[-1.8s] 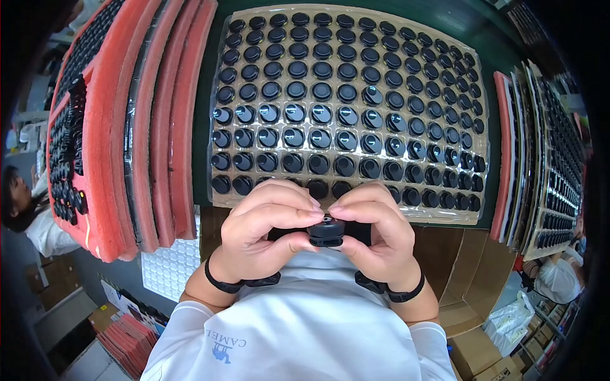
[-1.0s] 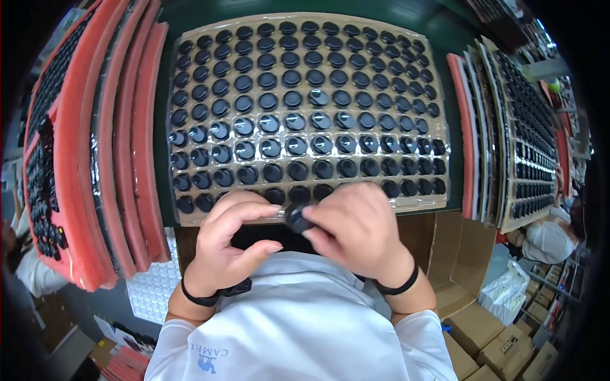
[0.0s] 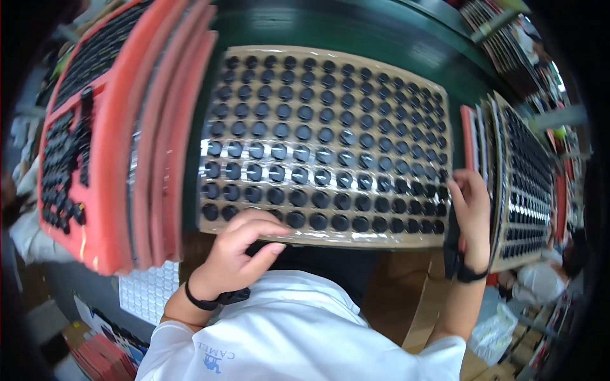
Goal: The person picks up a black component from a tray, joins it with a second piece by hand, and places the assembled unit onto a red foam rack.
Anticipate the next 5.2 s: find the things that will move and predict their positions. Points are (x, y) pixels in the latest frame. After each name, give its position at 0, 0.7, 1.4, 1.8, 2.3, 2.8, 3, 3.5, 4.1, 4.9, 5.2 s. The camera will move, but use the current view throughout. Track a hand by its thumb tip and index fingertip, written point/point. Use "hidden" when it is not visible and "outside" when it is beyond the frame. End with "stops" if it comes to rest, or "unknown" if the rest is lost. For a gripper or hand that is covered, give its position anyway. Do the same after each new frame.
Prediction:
stack of black oval caps: (85, 162) (85, 162) (93, 143) (95, 163) (66, 185) (231, 272) (252, 261) (266, 268) (275, 286) (289, 271) (281, 277)
left hand: (281, 246)/(285, 232) (127, 277)/(111, 262) (98, 152)/(89, 131) (98, 159)/(94, 134) (55, 181)/(50, 147) (223, 302)/(198, 273) (247, 292)/(228, 263) (260, 294)/(240, 253) (262, 308)/(253, 279) (267, 283)/(269, 255) (271, 291)/(271, 261)
right hand: (452, 185)/(458, 181) (339, 242)/(334, 239) (339, 243)/(336, 241) (344, 246)/(341, 246) (329, 255)/(326, 254) (250, 285)/(236, 249) (264, 274)/(254, 241) (269, 282)/(273, 254) (280, 291)/(289, 279) (283, 290)/(292, 254) (283, 293)/(286, 267)

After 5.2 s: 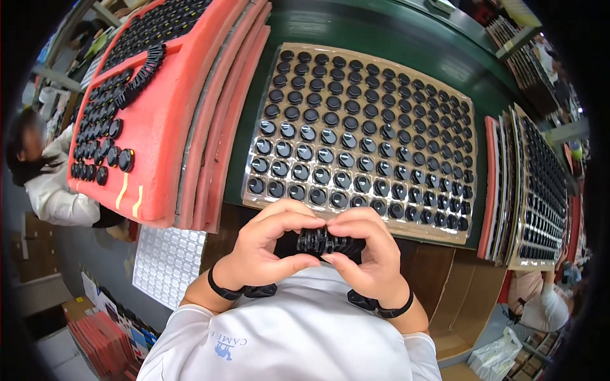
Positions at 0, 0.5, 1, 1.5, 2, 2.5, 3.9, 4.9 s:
stack of black oval caps: (327, 242) (337, 227) (339, 221) (338, 217) (341, 215) (340, 219) (323, 237) (272, 214)
left hand: (316, 255)/(320, 223) (327, 239)/(333, 208) (325, 235)/(324, 205) (329, 232)/(323, 193) (326, 229)/(332, 202) (330, 233)/(335, 207) (338, 251)/(335, 232) (298, 219)/(287, 218)
right hand: (327, 258)/(335, 229) (333, 237)/(342, 211) (341, 236)/(351, 207) (338, 237)/(349, 205) (344, 230)/(352, 203) (346, 232)/(354, 210) (336, 247)/(333, 228) (413, 154)/(412, 143)

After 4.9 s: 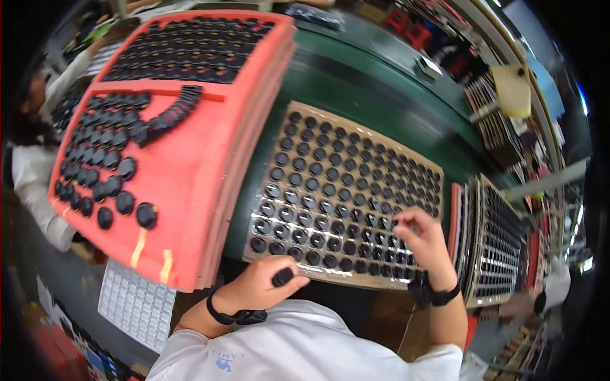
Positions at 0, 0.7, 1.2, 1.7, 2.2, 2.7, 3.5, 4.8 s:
stack of black oval caps: (282, 277) (262, 275) (273, 274) (319, 273) (317, 273) (321, 269) (320, 283) (316, 288)
black round component: (432, 240) (432, 240) (433, 234) (365, 271) (353, 277) (353, 275) (355, 282) (360, 284)
black oval cap with logo: hidden hidden hidden (359, 272) (351, 277) (367, 273) (353, 281) (346, 287)
left hand: (306, 283)/(294, 281) (285, 275)/(272, 277) (297, 276)/(285, 277) (342, 287)/(341, 264) (341, 286)/(341, 261) (341, 283)/(340, 263) (338, 296)/(341, 270) (338, 302)/(337, 273)
right hand: (396, 231)/(397, 222) (443, 231)/(447, 227) (429, 238)/(433, 233) (359, 279)/(365, 266) (347, 285)/(355, 270) (380, 264)/(361, 261) (358, 278)/(354, 267) (363, 291)/(351, 269)

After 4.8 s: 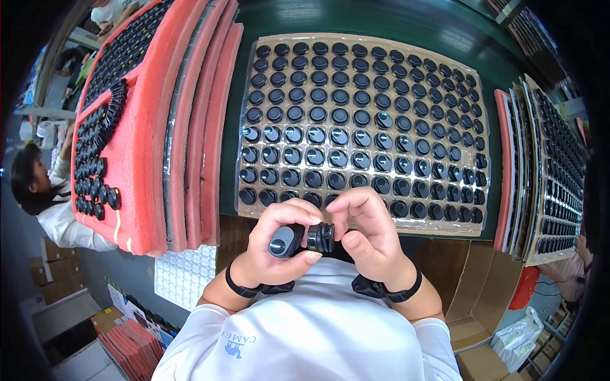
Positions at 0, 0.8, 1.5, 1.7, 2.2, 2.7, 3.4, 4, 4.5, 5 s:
stack of black oval caps: (284, 241) (284, 221) (296, 230) (315, 236) (321, 250) (284, 230) (287, 232) (287, 229) (281, 222) (291, 236)
black round component: (316, 237) (410, 185) (470, 157) stops
black round component: (421, 148) (421, 148) (421, 148) (421, 148) (421, 148) (424, 147) (322, 223) (321, 222) (312, 221) (320, 227)
black oval cap with logo: (330, 237) (411, 185) (470, 156) hidden hidden hidden hidden hidden hidden hidden
black oval cap with logo: hidden hidden hidden hidden (337, 244) (425, 145) (331, 221) (332, 222) (350, 218) (329, 222)
left hand: (321, 259)/(311, 219) (291, 244)/(306, 209) (283, 236)/(316, 228) (305, 241)/(331, 236) (320, 263)/(337, 251) (279, 230)/(306, 228) (323, 243)/(317, 204) (322, 238)/(316, 204) (310, 236)/(311, 202) (325, 240)/(317, 208)
right hand: (345, 244)/(334, 211) (424, 197)/(430, 181) (474, 159)/(480, 154) (425, 190)/(430, 167) (340, 259)/(334, 242) (431, 149)/(433, 138) (335, 225)/(332, 205) (343, 217)/(336, 204) (367, 202)/(339, 203) (328, 226)/(326, 203)

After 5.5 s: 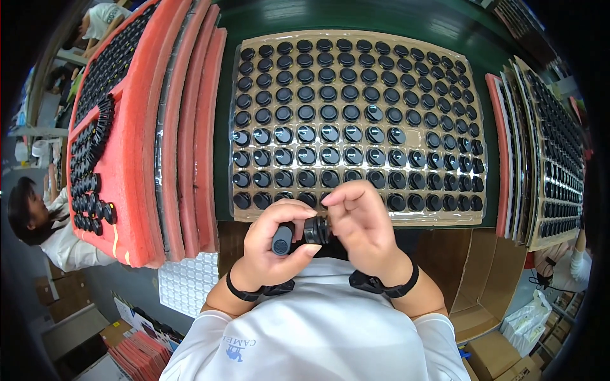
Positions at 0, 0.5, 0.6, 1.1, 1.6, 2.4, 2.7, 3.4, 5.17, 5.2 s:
stack of black oval caps: (282, 240) (281, 242) (280, 242) (278, 238) (279, 228) (297, 233) (309, 238) (293, 239) (285, 232) (284, 233)
black round component: (312, 231) (310, 234) (310, 237) (306, 231) (380, 170) (416, 137) stops
black round component: (433, 140) (433, 140) (433, 140) (433, 140) (433, 140) (433, 140) (433, 140) (437, 140) (314, 227) (313, 229)
black oval cap with logo: (324, 231) (321, 233) (326, 231) (317, 230) (384, 167) (416, 135) stops
black oval cap with logo: hidden hidden hidden hidden hidden hidden hidden (440, 138) (324, 224) (325, 225)
left hand: (319, 247)/(311, 212) (315, 251)/(308, 216) (315, 252)/(309, 216) (312, 250)/(304, 212) (310, 236)/(308, 205) (320, 231)/(327, 215) (327, 246)/(332, 233) (317, 241)/(323, 234) (316, 242)/(309, 209) (315, 244)/(309, 210)
right hand: (332, 222)/(322, 205) (329, 230)/(320, 211) (320, 236)/(314, 216) (319, 247)/(322, 214) (391, 179)/(396, 159) (421, 139)/(426, 127) (342, 232)/(331, 209) (442, 146)/(446, 135) (327, 233)/(325, 205) (327, 233)/(325, 206)

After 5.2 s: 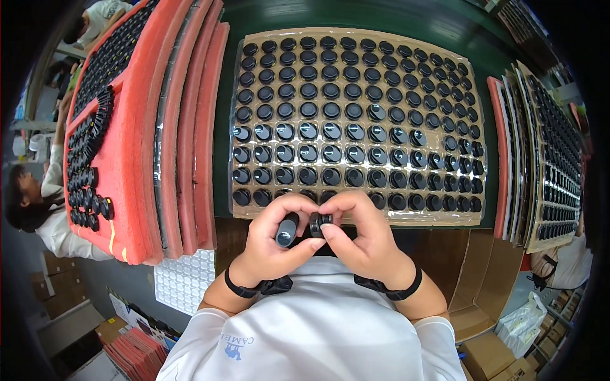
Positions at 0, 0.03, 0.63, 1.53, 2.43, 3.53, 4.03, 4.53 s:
stack of black oval caps: (287, 230) (286, 230) (280, 235) (284, 242) (281, 241) (293, 229) (300, 233) (319, 239)
black round component: (316, 225) (315, 227) (310, 231) (318, 237) (314, 231) (415, 157) (435, 139) (438, 141)
black oval cap with logo: (327, 222) (328, 223) (335, 229) (328, 237) (325, 227) (419, 156) (436, 138) (438, 140)
left hand: (318, 240)/(311, 207) (317, 242)/(311, 208) (314, 249)/(312, 215) (318, 255)/(318, 219) (314, 248)/(312, 213) (317, 233)/(323, 214) (320, 237)/(328, 228) (332, 244)/(338, 234)
right hand: (330, 231)/(328, 203) (329, 231)/(327, 204) (338, 228)/(330, 207) (331, 235)/(324, 211) (330, 235)/(326, 208) (429, 168)/(431, 152) (441, 146)/(445, 135) (343, 242)/(333, 223)

